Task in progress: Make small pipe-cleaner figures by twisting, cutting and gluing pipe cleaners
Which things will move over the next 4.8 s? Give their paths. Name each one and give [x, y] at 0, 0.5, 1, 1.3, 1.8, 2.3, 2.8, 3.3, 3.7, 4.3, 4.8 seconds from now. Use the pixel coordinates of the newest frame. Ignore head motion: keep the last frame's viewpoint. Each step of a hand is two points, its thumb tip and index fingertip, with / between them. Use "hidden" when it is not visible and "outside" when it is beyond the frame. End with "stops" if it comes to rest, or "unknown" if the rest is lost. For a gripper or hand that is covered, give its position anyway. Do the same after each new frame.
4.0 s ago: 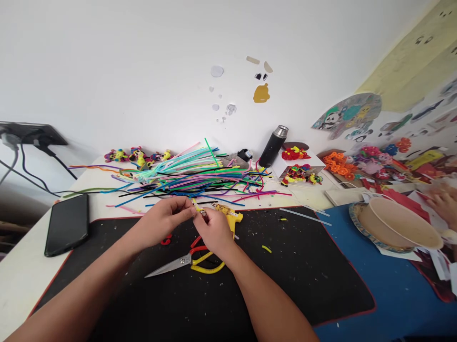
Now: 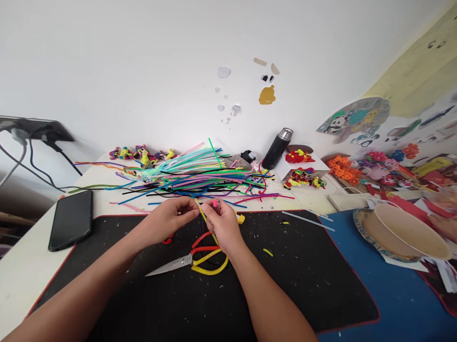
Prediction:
red lighter with pink button: [216, 206] [215, 204] [207, 214] [206, 213] [204, 216] stops
left hand: [202, 211]/[196, 218] [198, 202]/[193, 209] [198, 201]/[192, 208] [198, 203]/[193, 208] [200, 207]/[195, 213] [197, 211]/[194, 216] [198, 210]/[194, 216] [198, 213]/[194, 219] [201, 215]/[190, 223] [196, 214]/[192, 219] [200, 215]/[190, 222]
right hand: [201, 204]/[207, 209] [205, 200]/[206, 207] [194, 209]/[203, 221] [194, 210]/[205, 225] [195, 214]/[204, 227] stops

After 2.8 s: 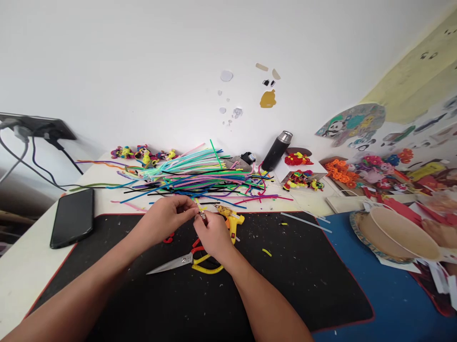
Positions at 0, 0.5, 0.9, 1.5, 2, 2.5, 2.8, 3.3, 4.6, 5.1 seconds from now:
red lighter with pink button: [204, 219] [204, 219] [205, 218] [204, 218] [204, 218] [202, 221] [203, 220] [202, 221] [212, 209] [216, 207]
right hand: [196, 218]/[202, 228] [196, 217]/[203, 228] [195, 217]/[205, 228] [195, 217]/[204, 227] [196, 217]/[204, 227] [194, 221]/[201, 229] [194, 220]/[203, 228] [194, 220]/[201, 230] [200, 208]/[203, 213] [203, 203]/[205, 210]

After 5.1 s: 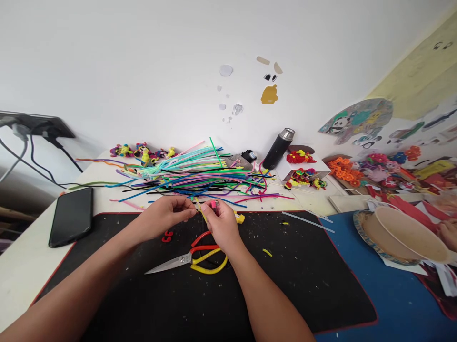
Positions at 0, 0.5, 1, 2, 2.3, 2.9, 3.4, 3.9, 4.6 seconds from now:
red lighter with pink button: [215, 206] [215, 207] [216, 215] [219, 221] [224, 224] [222, 226] [224, 224] [220, 221] [217, 219]
left hand: [199, 212]/[192, 218] [199, 206]/[190, 214] [199, 211]/[205, 208] [205, 200]/[213, 193] [208, 195]/[215, 193] [205, 190]/[213, 199] [206, 189]/[216, 196] [207, 193]/[216, 197] [206, 191]/[212, 193]
right hand: [202, 202]/[204, 209] [204, 205]/[203, 209] [201, 212]/[198, 218] [221, 196]/[199, 197] [225, 196]/[197, 196] [223, 198]/[195, 199] [225, 197]/[199, 195] [220, 199]/[201, 195] [215, 202]/[200, 196]

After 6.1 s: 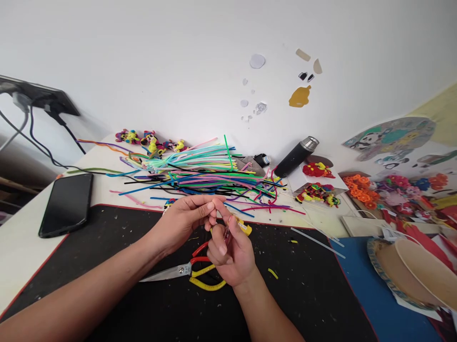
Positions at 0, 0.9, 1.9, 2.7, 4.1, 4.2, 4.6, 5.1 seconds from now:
red lighter with pink button: [227, 236] [227, 236] [222, 235] [221, 238] [210, 247] [209, 239] [215, 220] [215, 223]
short yellow pipe cleaner: hidden [211, 229] hidden hidden hidden hidden [196, 214] [201, 216]
left hand: [220, 204]/[223, 201] [220, 203]/[224, 203] [223, 214]/[220, 224] [229, 232]/[235, 228] [230, 228]/[223, 243] [224, 209]/[227, 225] [209, 197]/[218, 200] [204, 185]/[217, 191]
right hand: [232, 213]/[213, 200] [231, 213]/[210, 203] [227, 213]/[212, 226] [230, 215]/[207, 237] [224, 230]/[200, 258] [222, 219]/[207, 259] [228, 197]/[198, 209] [229, 202]/[195, 211]

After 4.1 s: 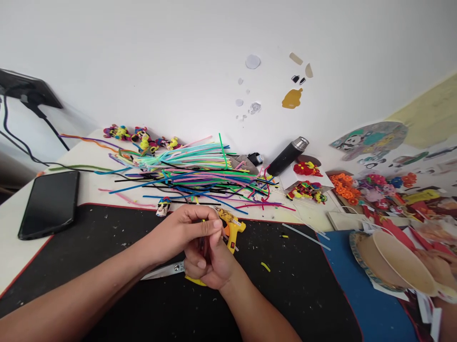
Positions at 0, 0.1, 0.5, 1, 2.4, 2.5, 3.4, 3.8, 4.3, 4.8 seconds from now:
red lighter with pink button: [206, 243] [205, 235] [212, 216] [211, 220] [218, 220] stops
left hand: [226, 224]/[219, 238] [220, 206]/[223, 221] [207, 194]/[214, 197] [200, 182]/[213, 188] [213, 196]/[217, 209] [207, 189]/[218, 208] [208, 189]/[218, 214] [218, 200]/[219, 214] [217, 200]/[218, 214] [206, 187]/[218, 214]
right hand: [220, 226]/[197, 254] [218, 216]/[204, 255] [225, 194]/[194, 206] [225, 199]/[192, 209] [235, 198]/[200, 211] [234, 197]/[195, 199] [234, 198]/[193, 199] [234, 198]/[196, 200] [234, 197]/[198, 202] [235, 198]/[192, 201]

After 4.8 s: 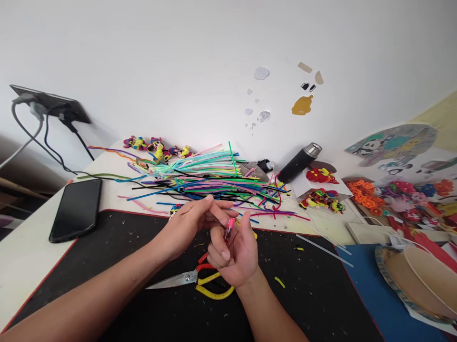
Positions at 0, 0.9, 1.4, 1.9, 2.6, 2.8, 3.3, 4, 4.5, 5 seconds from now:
left hand: [218, 195]/[229, 224] [228, 208]/[233, 211] [219, 198]/[231, 219] [225, 203]/[229, 220] [214, 194]/[230, 222] [221, 200]/[231, 222] [222, 201]/[230, 222] [227, 208]/[232, 219] [218, 197]/[230, 222] [224, 203]/[228, 206]
right hand: [246, 207]/[203, 209] [245, 206]/[209, 207] [245, 208]/[221, 226] [243, 206]/[216, 218] [244, 206]/[211, 213] [244, 206]/[217, 221] [244, 206]/[217, 224] [242, 206]/[213, 223] [241, 205]/[203, 206] [242, 202]/[212, 211]

